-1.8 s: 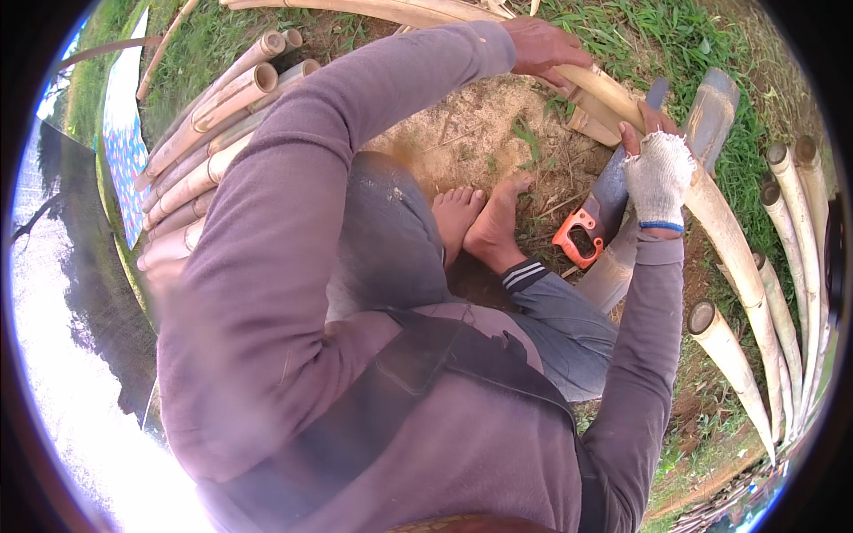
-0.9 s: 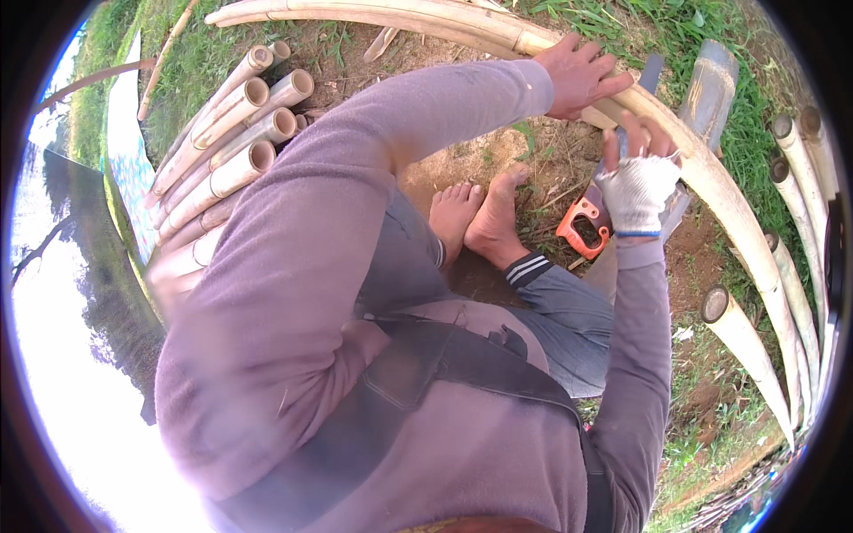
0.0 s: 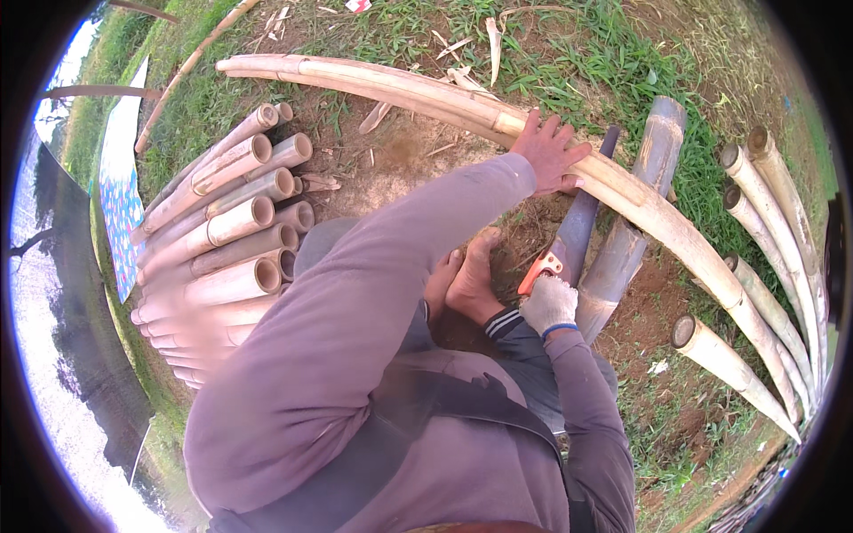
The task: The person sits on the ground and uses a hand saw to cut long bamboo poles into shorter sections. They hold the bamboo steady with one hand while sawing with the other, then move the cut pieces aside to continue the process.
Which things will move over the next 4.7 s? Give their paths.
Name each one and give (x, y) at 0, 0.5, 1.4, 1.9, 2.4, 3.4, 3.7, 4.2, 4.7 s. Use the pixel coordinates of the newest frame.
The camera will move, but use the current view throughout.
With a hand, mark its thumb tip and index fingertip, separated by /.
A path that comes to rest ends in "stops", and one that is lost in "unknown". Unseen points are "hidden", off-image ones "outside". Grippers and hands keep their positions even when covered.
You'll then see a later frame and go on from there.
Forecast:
hand saw with orange handle: (574, 233) (607, 329) (647, 298) (665, 275) (674, 265) (651, 215) (655, 233) (650, 219) (670, 267)
long pale bamboo pole: (606, 183) (634, 200) (626, 197) (633, 197) (639, 202) (625, 191) (631, 192) (626, 196) (624, 198)
thin split bamboo strip: (446, 96) (483, 114) (442, 99) (484, 111) (487, 113) (466, 170) stops
left hand: (577, 182)/(585, 146) (584, 170)/(591, 150) (589, 174)/(592, 155) (582, 167)/(590, 149) (583, 169)/(591, 149) (525, 214)/(553, 202) (544, 160)/(581, 129) (536, 167)/(561, 136) (526, 165)/(555, 127)
right hand: (529, 299)/(540, 289) (595, 420)/(603, 417) (627, 368)/(634, 359) (619, 336)/(639, 321) (613, 313)/(642, 298) (625, 284)/(645, 272) (615, 278)/(640, 268) (621, 279)/(642, 268) (617, 273)/(639, 262)

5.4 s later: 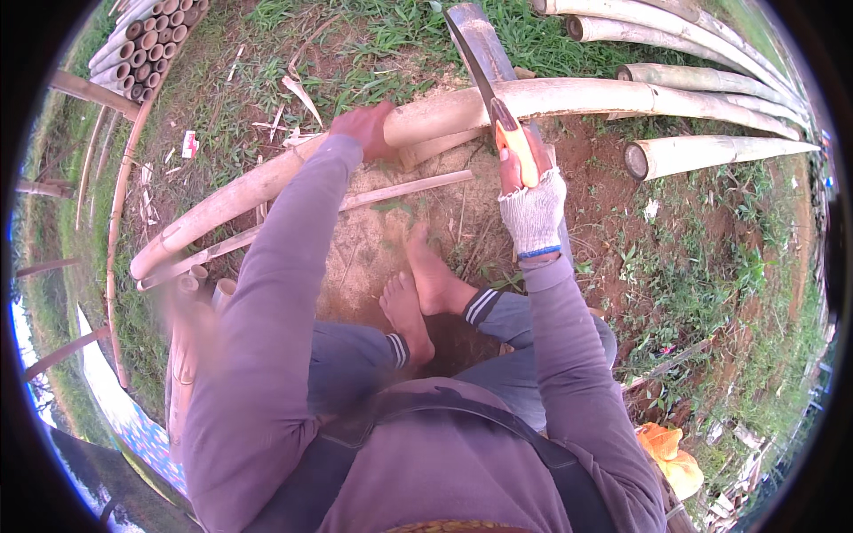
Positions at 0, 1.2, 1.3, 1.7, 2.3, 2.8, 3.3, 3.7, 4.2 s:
hand saw with orange handle: (490, 100) (488, 104) (492, 114) (498, 119) (494, 94) (497, 113) (512, 162) (523, 217) (522, 198)
long pale bamboo pole: (473, 107) (473, 107) (474, 106) (482, 103) (497, 96) (482, 101) stops
right hand: (507, 160)/(526, 137) (509, 179)/(525, 157) (507, 182)/(524, 160) (512, 185)/(530, 160) (499, 138)/(514, 120) (513, 169)/(528, 147) (533, 230)/(546, 205) (542, 301)/(559, 272) (537, 274)/(553, 246)

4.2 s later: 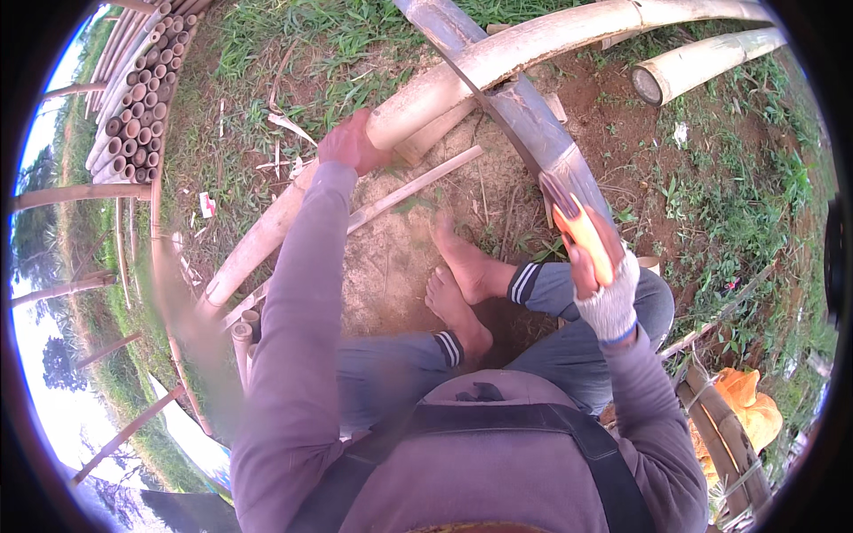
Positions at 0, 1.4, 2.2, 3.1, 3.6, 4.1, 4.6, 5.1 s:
hand saw with orange handle: (536, 167) (469, 71) (548, 162) (446, 57) (453, 62) (477, 79) (524, 145) (547, 177)
left hand: (393, 155)/(365, 115) (395, 151)/(372, 114) (395, 151)/(377, 122) (399, 153)/(382, 117) (394, 151)/(377, 112) (401, 154)/(385, 116) (394, 153)/(378, 113) (392, 152)/(375, 116)
right hand: (571, 247)/(583, 211) (502, 134)/(516, 101) (619, 276)/(618, 257) (476, 74)/(490, 69) (493, 87)/(505, 89) (517, 126)/(527, 118) (564, 214)/(573, 209) (579, 260)/(587, 249)

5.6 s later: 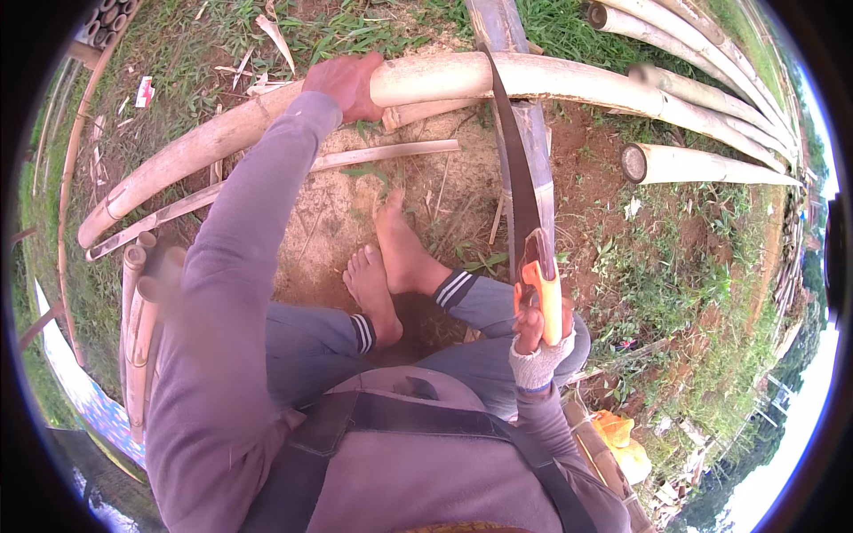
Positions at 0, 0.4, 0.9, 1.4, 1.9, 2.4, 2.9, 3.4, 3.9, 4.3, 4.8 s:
hand saw with orange handle: (525, 207) (512, 85) (510, 60) (505, 45) (510, 78) (512, 160) (515, 219) (518, 238) (515, 220) (506, 80) (507, 72)
right hand: (530, 304)/(538, 296) (532, 144)/(528, 141) (515, 111)/(521, 112) (513, 74)/(524, 79) (517, 135)/(522, 138) (516, 228)/(523, 219) (515, 291)/(522, 286) (519, 318)/(529, 312) (515, 300)/(525, 297) (506, 135)/(517, 145) (510, 120)/(518, 131)

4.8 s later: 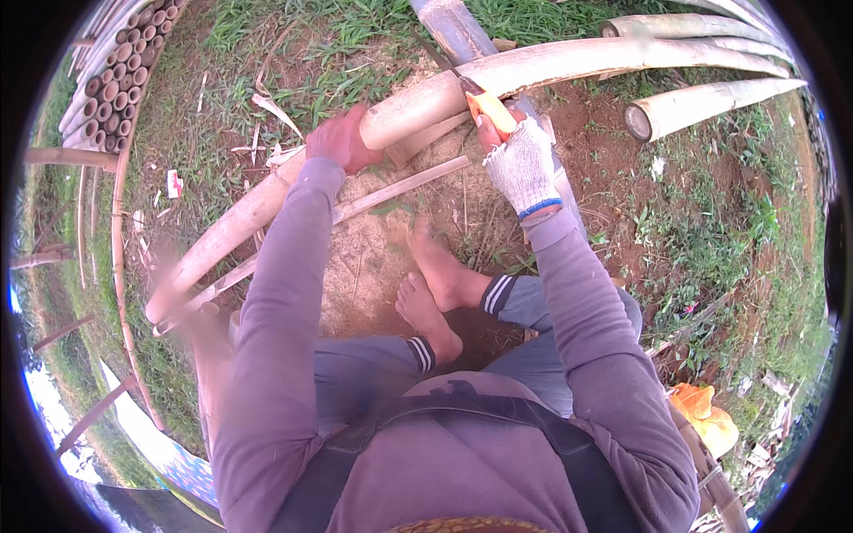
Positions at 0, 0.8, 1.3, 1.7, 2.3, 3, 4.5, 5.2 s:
hand saw with orange handle: (464, 83) (462, 102) (482, 140) (461, 107) (484, 176) (492, 202) (412, 340) (457, 219)
long pale bamboo pole: (460, 87) (461, 101) (449, 84) (451, 80) (452, 94) (574, 75) stops
short pale bamboo section: hidden hidden hidden hidden hidden (286, 175) (202, 466) (230, 431)
left hand: (377, 151)/(361, 106) (376, 178)/(356, 130) (363, 163)/(342, 115) (362, 158)/(345, 112) (360, 171)/(341, 122) (341, 179)/(319, 123) (183, 426)/(203, 419) (221, 387)/(214, 396)
right hand: (484, 125)/(497, 131) (477, 156)/(495, 156) (512, 214)/(524, 207) (488, 174)/(501, 173) (512, 243)/(522, 235) (497, 282)/(514, 242) (221, 270)/(230, 223) (492, 233)/(497, 210)

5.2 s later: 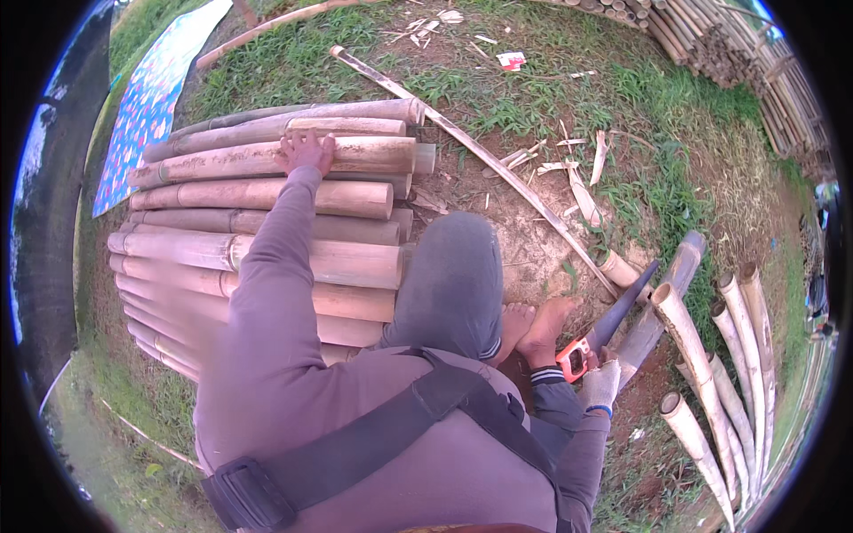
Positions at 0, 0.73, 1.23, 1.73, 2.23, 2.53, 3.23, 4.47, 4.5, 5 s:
long pale bamboo pole: (700, 366) (700, 366) (700, 366) (700, 366) (700, 366) (700, 366) (700, 366) (728, 371) (729, 367) (709, 321)
short pale bamboo section: (287, 157) (366, 157) hidden hidden hidden hidden hidden hidden hidden hidden
left hand: (333, 138)/(309, 130) (489, 284)/(497, 260) unknown
right hand: (590, 352)/(599, 347) (571, 375)/(577, 372) unknown

